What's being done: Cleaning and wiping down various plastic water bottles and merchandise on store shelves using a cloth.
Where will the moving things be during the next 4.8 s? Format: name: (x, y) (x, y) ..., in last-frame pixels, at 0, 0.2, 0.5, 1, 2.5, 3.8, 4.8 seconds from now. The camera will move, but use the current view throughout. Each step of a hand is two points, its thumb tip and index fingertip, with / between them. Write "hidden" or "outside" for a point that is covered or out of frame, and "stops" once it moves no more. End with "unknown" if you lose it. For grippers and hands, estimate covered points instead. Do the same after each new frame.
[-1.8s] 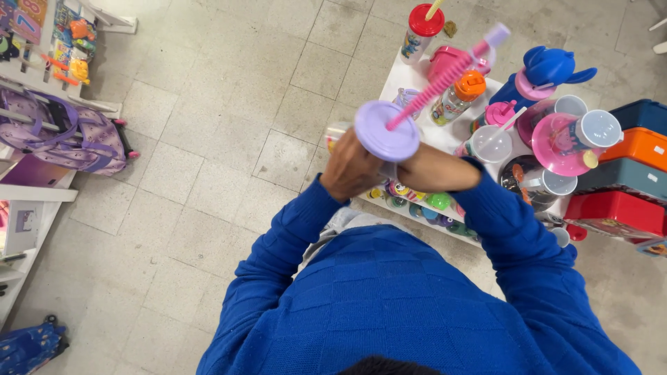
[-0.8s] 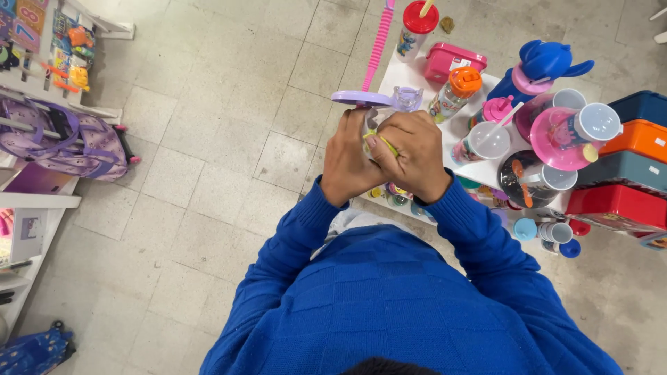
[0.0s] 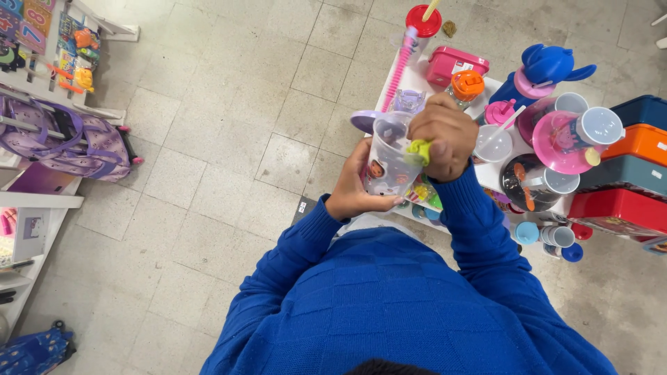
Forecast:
clear plastic tumbler with small cartoon prints: (390, 158) (388, 141) (397, 141) (375, 153) (370, 164) (368, 202) (375, 171)
lavender lid with pink straw: (373, 120) (353, 115) (364, 112) (356, 103) hidden (386, 165) (399, 168)
lime green cloth: (419, 151) (412, 154) (401, 159) (385, 166) (390, 132) (413, 192) (434, 191)
left hand: (403, 204)/(392, 145) (394, 162)/(371, 124) (403, 171)/(382, 128) (390, 160)/(371, 119) (380, 189)/(379, 169) (376, 242)/(393, 184) (394, 199)/(387, 137)
right hand: (440, 144)/(414, 148) (387, 151)/(404, 156) (405, 148)/(409, 164) (384, 195)/(398, 184) (418, 114)/(389, 132) (401, 213)/(363, 140) (401, 210)/(389, 134)

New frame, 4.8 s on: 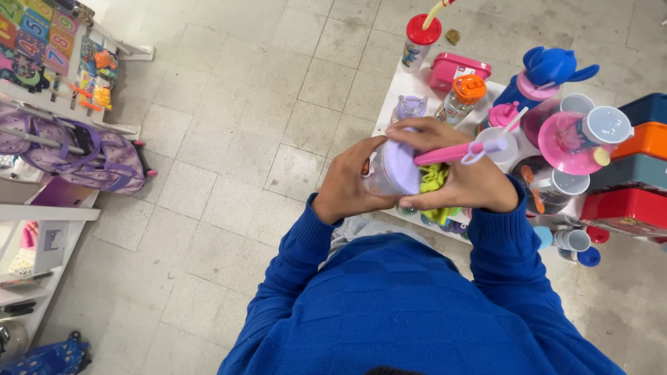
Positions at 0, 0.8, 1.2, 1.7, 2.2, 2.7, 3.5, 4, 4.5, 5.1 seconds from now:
clear plastic tumbler with small cartoon prints: (377, 172) (362, 170) (371, 178) (359, 156) (382, 160) (393, 56) (410, 76) (434, 77) stops
lavender lid with pink straw: (400, 168) (357, 122) (362, 123) (346, 101) (385, 118) (397, 2) (424, 27) (452, 49) stops
lime green cloth: (436, 190) (441, 163) (406, 199) (406, 190) (407, 179) (414, 89) (430, 70) (428, 64) (391, 56) outside
Stitch tumbler with red lid and yellow straw: (419, 43) (419, 43) (419, 43) (419, 43) (419, 43) (419, 43) (419, 43) (434, 42) (436, 46) (426, 48)
left hand: (397, 200)/(388, 139) (382, 173)/(343, 102) (380, 174)/(352, 114) (346, 132)/(331, 97) (391, 160)/(372, 84) (403, 71)/(398, 8) (413, 85)/(425, 42) (422, 35)/outside (435, 41)/(459, 1) (417, 16)/outside
right hand: (403, 209)/(389, 134) (425, 148)/(438, 117) (387, 240)/(391, 109) (375, 203)/(399, 118) (387, 172)/(396, 136) (430, 65)/(433, 63) (459, 56)/(457, 60) (470, 61)/(456, 68) (379, 53)/(416, 51) outside

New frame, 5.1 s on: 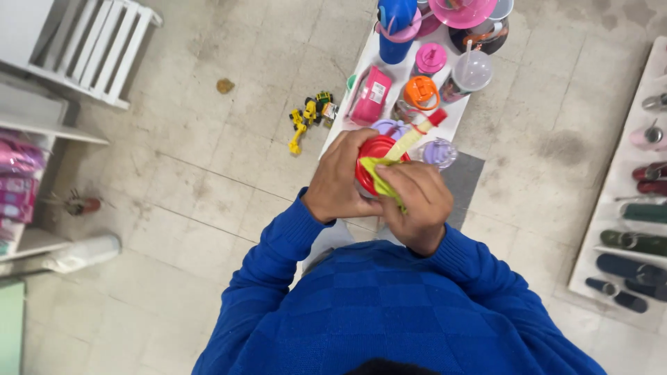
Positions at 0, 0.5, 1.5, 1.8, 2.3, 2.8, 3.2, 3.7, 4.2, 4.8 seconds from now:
lime green cloth: (382, 178) (365, 228) (364, 261) (391, 248) (373, 226) (358, 216) (341, 227) (352, 201) (356, 212) (339, 232)
Stitch tumbler with red lid and yellow straw: (377, 169) (357, 200) (377, 222) (369, 204) (369, 197) (372, 160) (350, 163) (363, 154) (372, 163) (366, 157)
left hand: (394, 197)/(379, 132) (358, 240)/(354, 162) (382, 242)/(379, 214) (376, 254)/(367, 180) (380, 252)/(391, 203) (334, 155)/(376, 111) (290, 124)/(347, 110) (322, 165)/(366, 134) (335, 131)/(370, 134) (322, 121)/(374, 136)
right hand: (372, 186)/(377, 171) (373, 229)/(368, 226) (368, 252)/(372, 234) (394, 248)/(392, 240) (360, 240)/(367, 231) (329, 248)/(329, 231) (325, 257)/(326, 240) (330, 236)/(334, 215) (351, 231)/(341, 226) (330, 253)/(317, 254)

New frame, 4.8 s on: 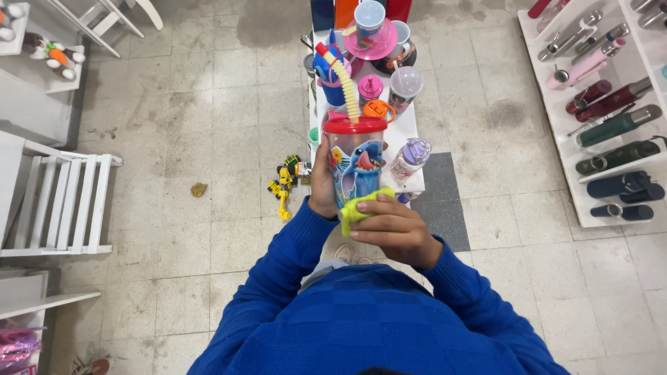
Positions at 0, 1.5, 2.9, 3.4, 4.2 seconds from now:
lime green cloth: (362, 208) (372, 191) (372, 208) (401, 168) (403, 174)
Stitch tumbler with red lid and yellow straw: (356, 165) (363, 156) (368, 178) (376, 180) (376, 189)
left hand: (317, 133)/(359, 129) (368, 143)/(357, 116) (374, 189)/(357, 144) (396, 198)/(374, 132) (399, 214)/(377, 135)
right hand: (362, 228)/(351, 236) (373, 207)/(372, 206) (371, 218)/(367, 226) (399, 181)/(396, 168) (396, 190)/(402, 181)

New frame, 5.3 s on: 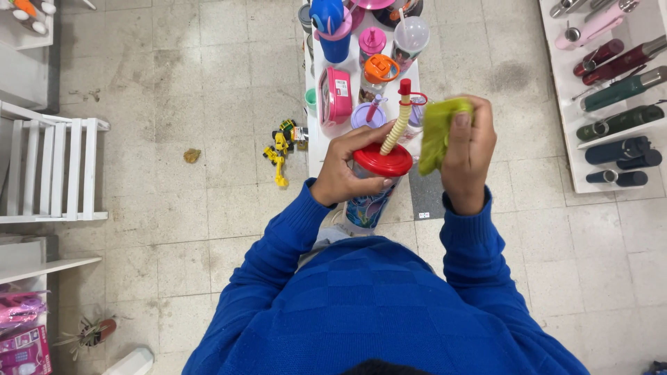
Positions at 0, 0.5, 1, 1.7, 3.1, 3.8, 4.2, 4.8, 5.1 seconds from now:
lime green cloth: (439, 133) (390, 162) (391, 158) (411, 182) (369, 184) (361, 172) (357, 193) (393, 162) (360, 187)
Stitch tumbler with red lid and yellow straw: (374, 185) (375, 173) (374, 166) (382, 212) (373, 170) (357, 176) (350, 166) (366, 173) (340, 159)
left hand: (393, 186)/(396, 125) (399, 187)/(402, 132) (398, 181)/(397, 125) (382, 207)/(384, 125) (395, 184)/(369, 128) (316, 153)/(339, 111) (308, 157)/(341, 118) (340, 165)/(349, 111) (309, 155)/(325, 114)
right hand: (472, 112)/(452, 103) (401, 171)/(385, 169) (386, 181)/(379, 172) (399, 201)/(400, 173) (363, 200)/(361, 197) (358, 198)/(348, 184) (361, 216)/(346, 206) (392, 187)/(402, 152) (365, 208)/(362, 180)

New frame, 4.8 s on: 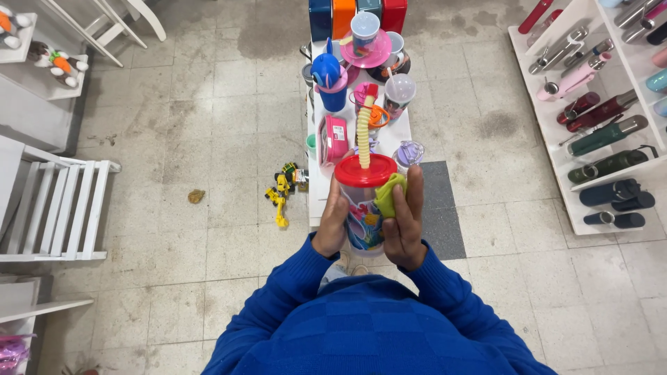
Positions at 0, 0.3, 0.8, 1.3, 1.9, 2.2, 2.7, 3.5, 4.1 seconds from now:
lime green cloth: (389, 195) (359, 219) (357, 218) (411, 195) (378, 208) (382, 211) (388, 224) (390, 232) (399, 223)
Stitch tumbler with red lid and yellow straw: (365, 204) (341, 194) (351, 193) (362, 211) (371, 198) (366, 187) (363, 210) (364, 202) (367, 209)
left hand: (342, 195)/(350, 151) (313, 188)/(329, 154) (325, 186)/(337, 164) (361, 217)/(361, 173) (380, 209)/(372, 167) (377, 195)/(369, 160) (377, 244)/(379, 177) (382, 225)/(369, 167) (380, 248)/(377, 169)
right hand: (388, 218)/(397, 186) (363, 239)/(361, 212) (353, 240)/(348, 229) (415, 205)/(412, 198) (372, 207)/(370, 198) (369, 203)/(373, 186) (402, 227)/(392, 234) (389, 219)/(385, 215) (407, 213)/(400, 212)

